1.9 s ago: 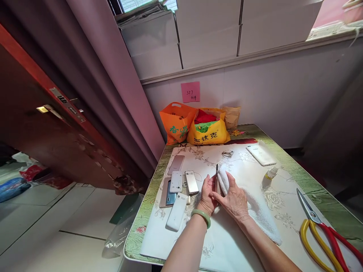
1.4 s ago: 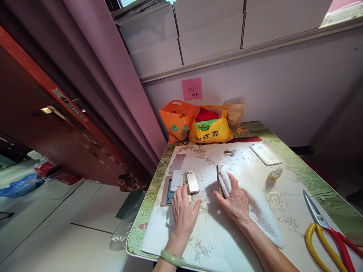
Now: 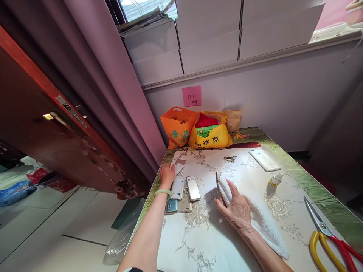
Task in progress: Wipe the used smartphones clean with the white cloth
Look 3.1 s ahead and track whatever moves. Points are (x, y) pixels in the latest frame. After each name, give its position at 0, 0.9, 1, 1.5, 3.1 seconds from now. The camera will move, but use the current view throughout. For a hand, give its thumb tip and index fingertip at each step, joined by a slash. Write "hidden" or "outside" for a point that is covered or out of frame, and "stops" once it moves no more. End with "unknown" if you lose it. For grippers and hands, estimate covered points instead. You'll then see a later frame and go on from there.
white cloth: (258, 215) (255, 210) (257, 211) (255, 214) (246, 197)
left hand: (173, 165)/(171, 164) (215, 184)/(221, 183) (215, 184)/(221, 183) (213, 185)/(223, 186) (214, 184)/(224, 184)
right hand: (219, 198)/(228, 181) (223, 193)/(222, 180) (227, 192)/(223, 180) (222, 191)/(218, 182) (240, 180)/(239, 176)

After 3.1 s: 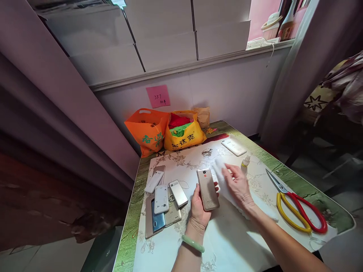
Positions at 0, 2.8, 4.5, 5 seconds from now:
white cloth: (230, 187) (233, 203) (249, 208) (252, 210)
left hand: (199, 184)/(209, 180) (206, 186)/(204, 183) (198, 185)/(208, 184) unknown

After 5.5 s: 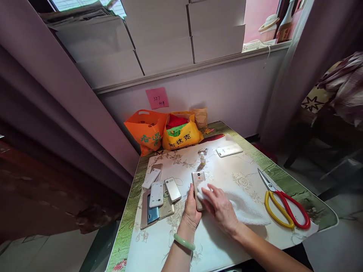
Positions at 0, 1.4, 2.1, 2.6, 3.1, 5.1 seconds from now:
gold smartphone: (200, 190) (198, 188) (199, 188) (199, 190) (199, 190) (201, 200)
white cloth: (238, 206) (235, 200) (218, 193) (237, 196) stops
left hand: (194, 183)/(203, 182) (193, 183)/(201, 182) (203, 187)/(199, 182) (193, 183)/(201, 182) (194, 184)/(199, 182) (199, 187)/(201, 192)
right hand: (206, 197)/(201, 189) (200, 195)/(194, 188) (219, 190)/(217, 181) (204, 191)/(200, 182) (204, 182)/(201, 176) (201, 186)/(198, 179)

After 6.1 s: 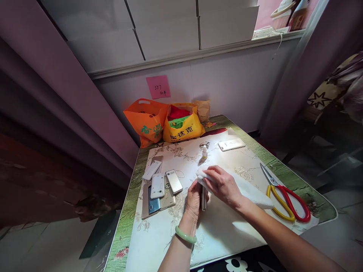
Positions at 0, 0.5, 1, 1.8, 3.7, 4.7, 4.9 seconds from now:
gold smartphone: (204, 193) (201, 195) (202, 187) (199, 184) (198, 185) (203, 185) (203, 185)
white cloth: (241, 189) (225, 188) (229, 191) (235, 197) (231, 203) (238, 197) (236, 197)
left hand: (201, 179)/(203, 184) (197, 178)/(208, 184) (196, 177)/(206, 175) (196, 177)/(201, 179) (194, 177)/(202, 178) (201, 181)/(203, 185) (199, 180)/(203, 183)
right hand: (205, 179)/(202, 175) (209, 167)/(211, 176) unknown

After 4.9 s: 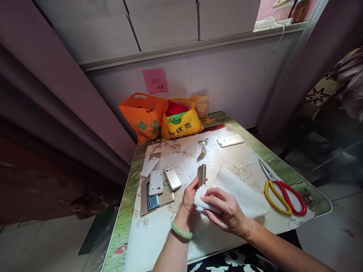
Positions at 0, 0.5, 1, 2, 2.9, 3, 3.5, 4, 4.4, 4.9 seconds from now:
gold smartphone: (202, 181) (201, 185) (202, 189) (203, 190) (199, 182) (199, 181) (205, 184) (206, 187) (207, 187) (205, 183)
white cloth: (235, 193) (234, 194) (230, 197) (227, 193) (241, 195) (241, 195) (239, 186) (235, 181) (235, 181) (234, 185)
left hand: (198, 177)/(202, 179) (199, 178)/(203, 186) (201, 179)/(204, 181) (203, 180)/(206, 179) (193, 176)/(202, 174) (193, 176)/(203, 175) (199, 176)/(205, 175) (205, 182)/(204, 175) (207, 184)/(206, 175) (202, 180)/(205, 175)
right hand: (206, 210)/(200, 202) (209, 172)/(205, 170) (205, 177)/(206, 174) (209, 171)/(205, 167) (204, 200)/(202, 192) (205, 205)/(199, 197) (209, 168)/(205, 163) (212, 168)/(204, 166) (215, 166)/(208, 165) (213, 165)/(208, 164)

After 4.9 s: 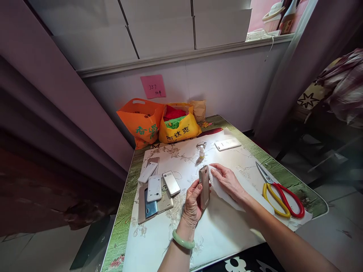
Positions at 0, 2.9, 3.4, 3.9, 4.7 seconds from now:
gold smartphone: (204, 187) (200, 194) (198, 189) (197, 184) (195, 187)
white cloth: (233, 189) (230, 187) (224, 210) (238, 205) (237, 202)
left hand: (201, 185)/(204, 179) (197, 182)/(199, 179) (190, 181)/(200, 182) stops
right hand: (212, 170)/(207, 168) (202, 175)/(200, 172) (212, 188)/(209, 185) (199, 206)/(190, 196) (201, 209)/(204, 191)

